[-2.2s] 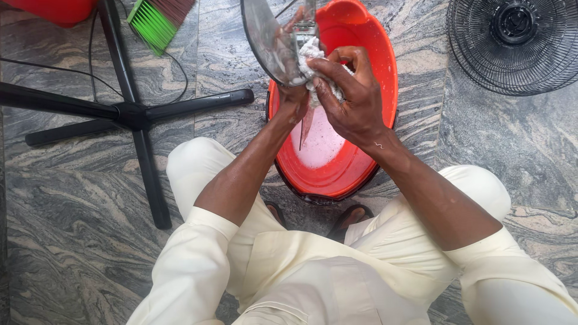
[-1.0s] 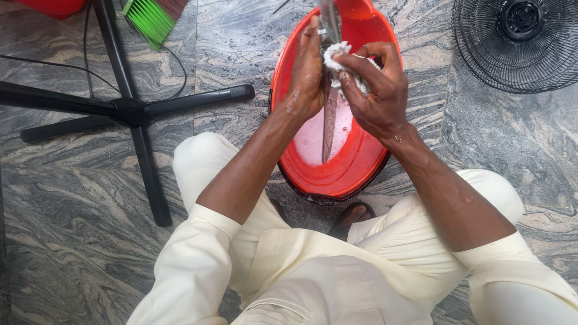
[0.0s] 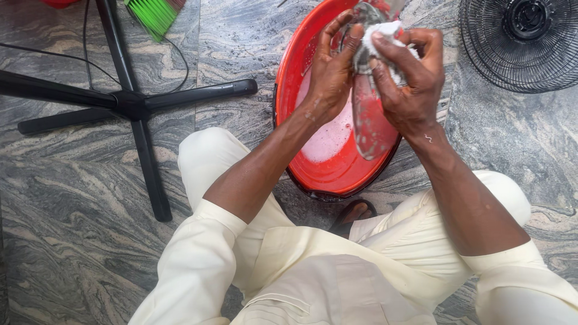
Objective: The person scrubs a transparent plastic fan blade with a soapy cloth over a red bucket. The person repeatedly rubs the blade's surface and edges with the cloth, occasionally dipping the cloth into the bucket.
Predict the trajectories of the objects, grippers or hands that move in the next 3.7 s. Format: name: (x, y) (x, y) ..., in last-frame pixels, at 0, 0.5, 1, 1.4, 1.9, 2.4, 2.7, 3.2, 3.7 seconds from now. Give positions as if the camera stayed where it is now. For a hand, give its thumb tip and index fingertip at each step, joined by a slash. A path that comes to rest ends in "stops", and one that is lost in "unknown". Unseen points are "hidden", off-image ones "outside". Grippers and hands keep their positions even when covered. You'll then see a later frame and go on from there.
transparent plastic fan blade: (363, 41) (364, 45) (346, 42) (345, 43) (340, 43) (351, 45) (374, 38) (354, 27) (346, 33)
white soapy cloth: (386, 45) (396, 37) (358, 72) (347, 69) (336, 80) (370, 51) (414, 42) (387, 63) (400, 63)
left hand: (355, 34)/(351, 13) (347, 36)/(351, 21) (332, 33)/(353, 34) (332, 54)/(360, 53) (318, 41)/(350, 44) (337, 35)/(346, 29) (362, 46)/(351, 43) (353, 42)/(337, 24) (363, 45)/(358, 37)
right hand: (378, 61)/(379, 42) (379, 55)/(380, 34) (348, 93)/(342, 81) (334, 86)/(333, 69) (335, 90)/(333, 73) (362, 56)/(365, 28) (415, 29)/(412, 17) (394, 41)/(382, 35) (423, 28)/(411, 19)

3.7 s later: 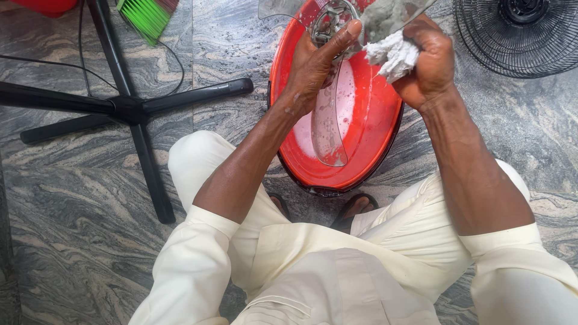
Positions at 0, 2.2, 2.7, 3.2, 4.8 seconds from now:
transparent plastic fan blade: (336, 25) (351, 51) (344, 45) (336, 45) (331, 40)
white soapy cloth: (394, 52) hidden (401, 67) (427, 36) (397, 44)
left hand: (354, 37)/(349, 29) (368, 61)/(358, 52) (366, 57)/(348, 38) (355, 51)/(343, 58) (341, 47)/(336, 57)

